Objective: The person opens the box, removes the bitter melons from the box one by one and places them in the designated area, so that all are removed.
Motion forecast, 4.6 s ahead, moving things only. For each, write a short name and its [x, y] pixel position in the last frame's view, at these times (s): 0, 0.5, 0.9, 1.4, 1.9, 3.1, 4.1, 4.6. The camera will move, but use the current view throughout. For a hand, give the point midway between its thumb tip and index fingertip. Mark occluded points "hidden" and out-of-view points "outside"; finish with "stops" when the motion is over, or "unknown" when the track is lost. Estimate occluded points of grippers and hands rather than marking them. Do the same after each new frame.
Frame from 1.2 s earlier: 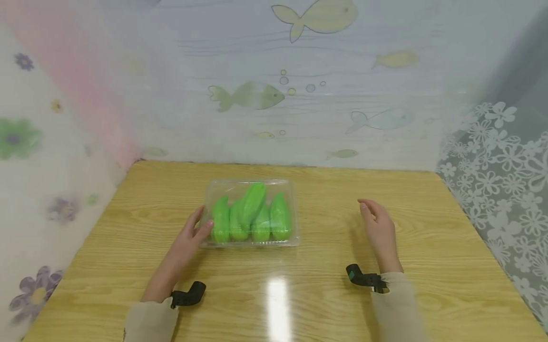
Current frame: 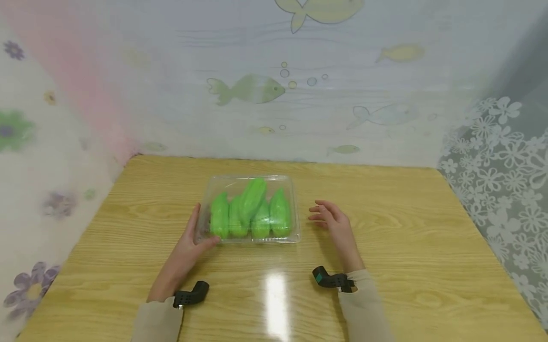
clear plastic clamshell box: [249, 210] [249, 210] [249, 210] [246, 208] [246, 202] [245, 200] [246, 199] [245, 196]
right hand: [316, 204] [298, 207] [295, 210] [288, 215] [285, 212] [283, 219] stops

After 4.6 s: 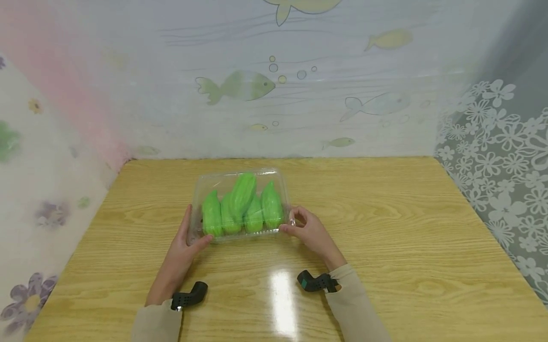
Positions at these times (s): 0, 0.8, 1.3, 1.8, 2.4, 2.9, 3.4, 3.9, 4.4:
right hand: [284, 226] [284, 227] [283, 228] [285, 233] [287, 206] [282, 205] stops

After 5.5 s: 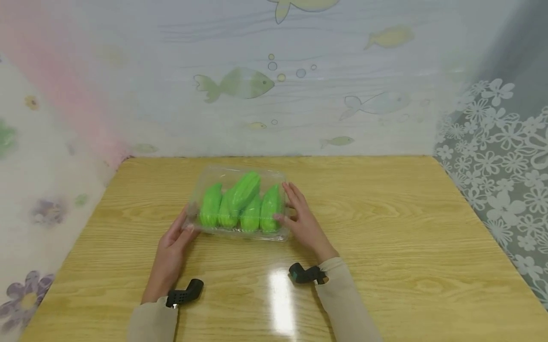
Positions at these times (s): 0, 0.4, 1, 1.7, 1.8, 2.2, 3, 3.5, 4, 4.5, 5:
clear plastic clamshell box: [240, 204] [241, 205] [248, 205] [249, 207] [249, 208] [250, 212] [252, 213] [250, 218] [251, 221] stops
left hand: [188, 215] [189, 217] [190, 218] [196, 219] [196, 219] [199, 219] [198, 218] [203, 216] [204, 220] stops
right hand: [277, 199] [278, 198] [283, 198] [285, 199] [286, 197] [288, 195] [294, 194] [291, 194] [295, 194] [296, 190] [296, 182]

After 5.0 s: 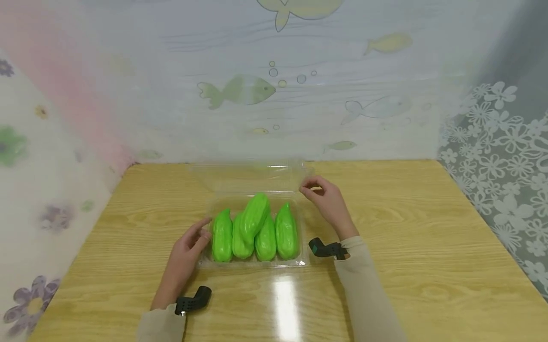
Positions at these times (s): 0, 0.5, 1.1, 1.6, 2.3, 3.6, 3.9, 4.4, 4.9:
clear plastic clamshell box: [254, 228] [254, 227] [255, 229] [254, 230] [254, 231] [256, 234] [257, 234] [258, 238] [259, 240]
left hand: [208, 226] [208, 226] [208, 226] [209, 228] [209, 228] [210, 232] [210, 232] [210, 237] [210, 238]

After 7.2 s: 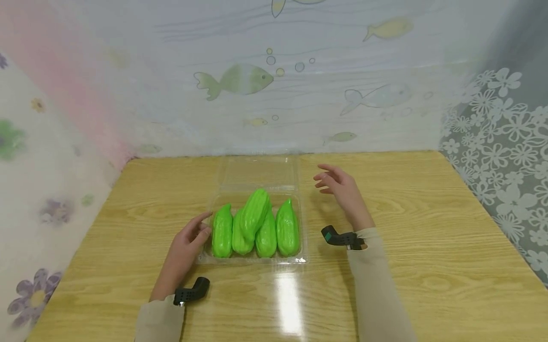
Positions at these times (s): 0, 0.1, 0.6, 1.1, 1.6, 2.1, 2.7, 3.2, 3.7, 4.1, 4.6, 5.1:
green bitter melon: [254, 212] [254, 212] [254, 212] [254, 212] [252, 212] [252, 211] [253, 209] [262, 202] [279, 193] [293, 188] [307, 187] [317, 191]
left hand: [208, 221] [208, 220] [208, 220] [208, 221] [209, 218] [208, 218] [208, 219] [208, 218] [209, 218] [208, 220] [208, 224] [210, 236]
right hand: [316, 170] [316, 169] [298, 168] [271, 186] [256, 196] [245, 209] [247, 206] [260, 196] [279, 186] [293, 182] [308, 181] [319, 187]

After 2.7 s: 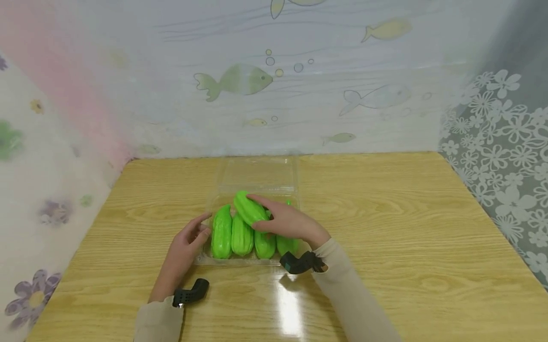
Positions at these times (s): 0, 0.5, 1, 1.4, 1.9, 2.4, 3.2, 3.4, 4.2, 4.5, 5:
green bitter melon: [253, 212] [261, 204] [279, 196] [293, 190] [307, 189] [318, 194] [327, 194] stops
left hand: [208, 222] [207, 221] [208, 222] [207, 223] [207, 227] [209, 240] [208, 238] [208, 235] stops
right hand: [247, 209] [260, 198] [279, 188] [293, 185] [308, 183] [319, 189] [326, 188] stops

